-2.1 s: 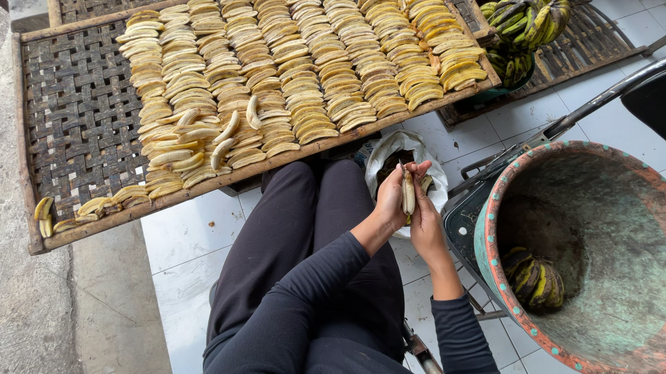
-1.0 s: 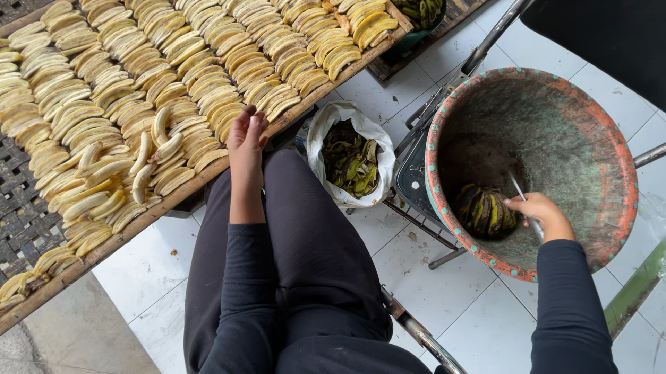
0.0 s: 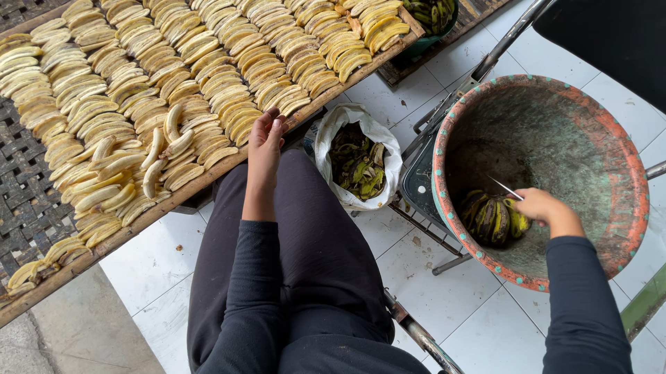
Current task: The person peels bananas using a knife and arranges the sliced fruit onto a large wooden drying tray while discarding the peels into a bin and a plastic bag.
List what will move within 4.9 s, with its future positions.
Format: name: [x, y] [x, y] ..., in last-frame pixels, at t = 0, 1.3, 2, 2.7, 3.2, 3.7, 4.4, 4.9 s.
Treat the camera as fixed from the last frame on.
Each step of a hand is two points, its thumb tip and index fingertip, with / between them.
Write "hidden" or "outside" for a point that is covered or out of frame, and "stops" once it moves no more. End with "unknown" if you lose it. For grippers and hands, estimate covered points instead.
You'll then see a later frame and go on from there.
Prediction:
metal knife: [510, 191] [378, 183] [384, 163] [386, 137] [399, 137] [385, 154] [419, 134] [358, 177]
small banana: [517, 206] [371, 160] [376, 164] [356, 165] [367, 161] [342, 158] [361, 166] [341, 163]
left hand: [277, 121]/[277, 110] [370, 151]/[376, 155] [379, 163]/[382, 147] [354, 158]/[363, 154] [376, 167]/[372, 154] [333, 145]/[342, 140] [372, 168]/[371, 144] [321, 138]/[335, 129]
right hand: [516, 208]/[511, 198] [386, 202]/[395, 164] [389, 181]/[388, 171] [389, 148]/[394, 142] [383, 150]/[380, 154] [372, 166]/[374, 155] [401, 150]/[398, 157] [367, 196]/[362, 166]

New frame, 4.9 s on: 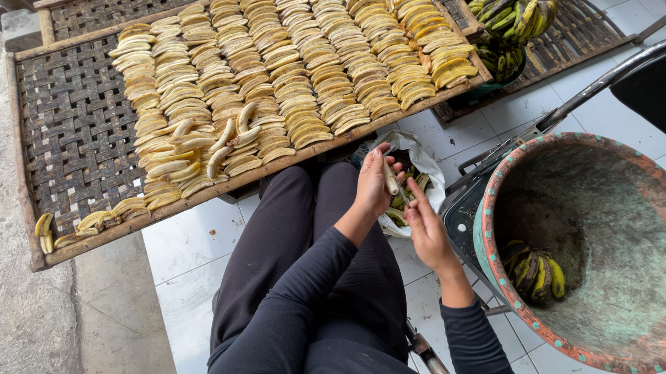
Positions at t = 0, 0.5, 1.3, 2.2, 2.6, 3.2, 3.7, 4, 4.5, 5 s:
metal knife: [404, 192] [388, 205] [412, 180] [576, 259] [563, 244] [575, 249] [546, 214] [454, 192] [428, 197] [465, 156]
small banana: [388, 177] [375, 176] [398, 182] [230, 132] stops
small banana: hidden hidden [559, 276] [559, 276] [560, 272] [566, 266] [504, 221] [424, 187] [420, 192] [421, 221]
left hand: [374, 150]/[388, 145] [359, 153]/[374, 150] [386, 155]/[412, 155] [260, 117]/[275, 106] [278, 130]/[286, 126] [282, 130]/[290, 125] [457, 214]/[462, 195] [433, 189]/[438, 185] [429, 187]/[434, 190] [413, 237]/[436, 216]
right hand: [409, 212]/[410, 182] [393, 218]/[387, 190] [410, 198]/[414, 166] [559, 274]/[566, 266] [554, 266]/[559, 252] [566, 256]/[556, 252] [516, 226]/[518, 201] [454, 214]/[476, 181] [431, 210]/[446, 189] [467, 175]/[468, 171]

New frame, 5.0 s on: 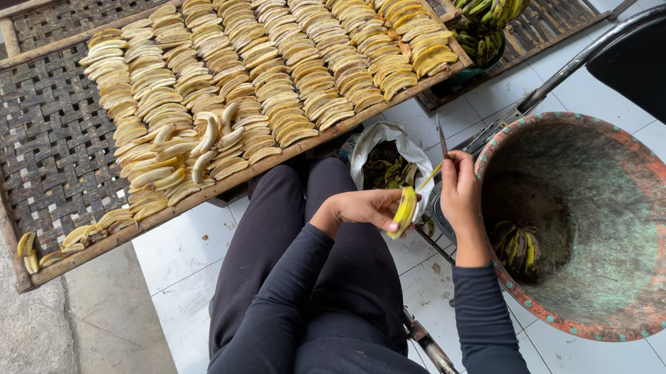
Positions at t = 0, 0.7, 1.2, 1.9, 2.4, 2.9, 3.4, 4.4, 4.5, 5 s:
metal knife: [443, 143] [386, 175] [423, 182] [418, 164] [434, 171] [450, 169] [375, 204] [386, 172] [384, 167] [538, 157]
small banana: [404, 211] [392, 174] [377, 164] [399, 170] [400, 181] [376, 178] [365, 179] [389, 191] [387, 190] [339, 159]
left hand: [397, 227]/[419, 205] [396, 176]/[392, 156] [390, 170]/[382, 150] [401, 174]/[399, 163] [403, 170]/[403, 158] [371, 160]/[382, 152] [352, 158]/[365, 157] [376, 159]/[396, 161] [374, 159]/[398, 161] [338, 138]/[340, 141]
right hand: [447, 162]/[447, 158] [396, 198]/[398, 170] [434, 175]/[421, 169] [411, 172]/[413, 168] [420, 170]/[412, 177] [439, 164]/[426, 169] [384, 217]/[375, 189] [391, 194]/[393, 165] [391, 192]/[393, 161] [516, 179]/[548, 171]

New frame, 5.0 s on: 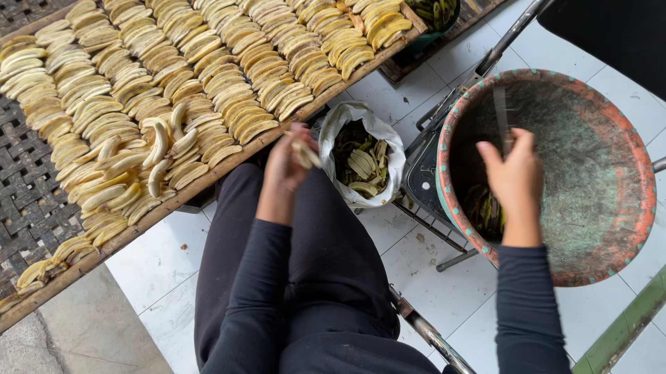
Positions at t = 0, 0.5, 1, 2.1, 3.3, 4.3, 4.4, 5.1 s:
metal knife: [503, 123] [506, 188] [543, 176] [389, 180] [385, 151] [399, 172] [393, 177] [351, 169]
small banana: [305, 153] [186, 130] stops
small banana: hidden [508, 212] [529, 185] [380, 165] [357, 154] [345, 154] [347, 151] [359, 158]
left hand: [301, 132]/[304, 133] [205, 124]/[203, 113] [250, 126]/[247, 116] [393, 168]/[394, 162] [366, 162]/[361, 146] [352, 157]/[344, 138] [353, 156]/[343, 138] [367, 162]/[355, 142]
right hand: [484, 148]/[514, 136] [499, 211]/[512, 193] [533, 174]/[510, 177] [398, 194]/[407, 168] [390, 160]/[391, 139] [404, 162]/[391, 140] [387, 176]/[388, 146] [361, 189]/[355, 158]

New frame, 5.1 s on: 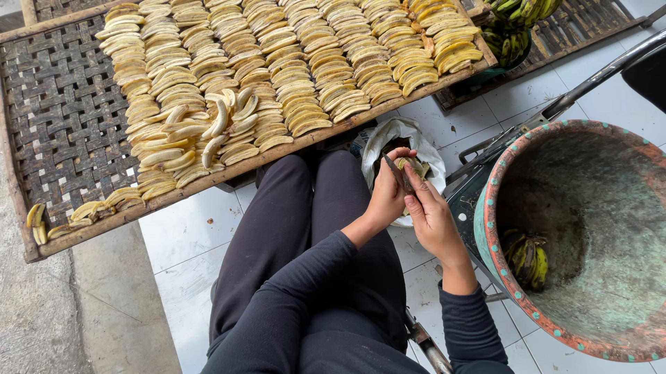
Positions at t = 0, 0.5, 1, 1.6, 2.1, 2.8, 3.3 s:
metal knife: [400, 175] [397, 172] [438, 191] [437, 175] [439, 170] [450, 185] [376, 196]
small banana: [407, 166] [406, 167] [393, 157] [411, 171] [410, 175] [384, 175] [372, 169]
left hand: [414, 172]/[407, 150] [410, 174]/[405, 152] [398, 163]/[389, 141] [414, 174]/[412, 160] [418, 171]/[409, 159] [379, 151]/[388, 144] [356, 145]/[373, 139]
right hand: [405, 196]/[407, 164] [405, 195]/[405, 165] [447, 176]/[436, 177] [425, 181]/[423, 183] [427, 179]/[426, 186] [440, 179]/[447, 168] [389, 217]/[386, 185]

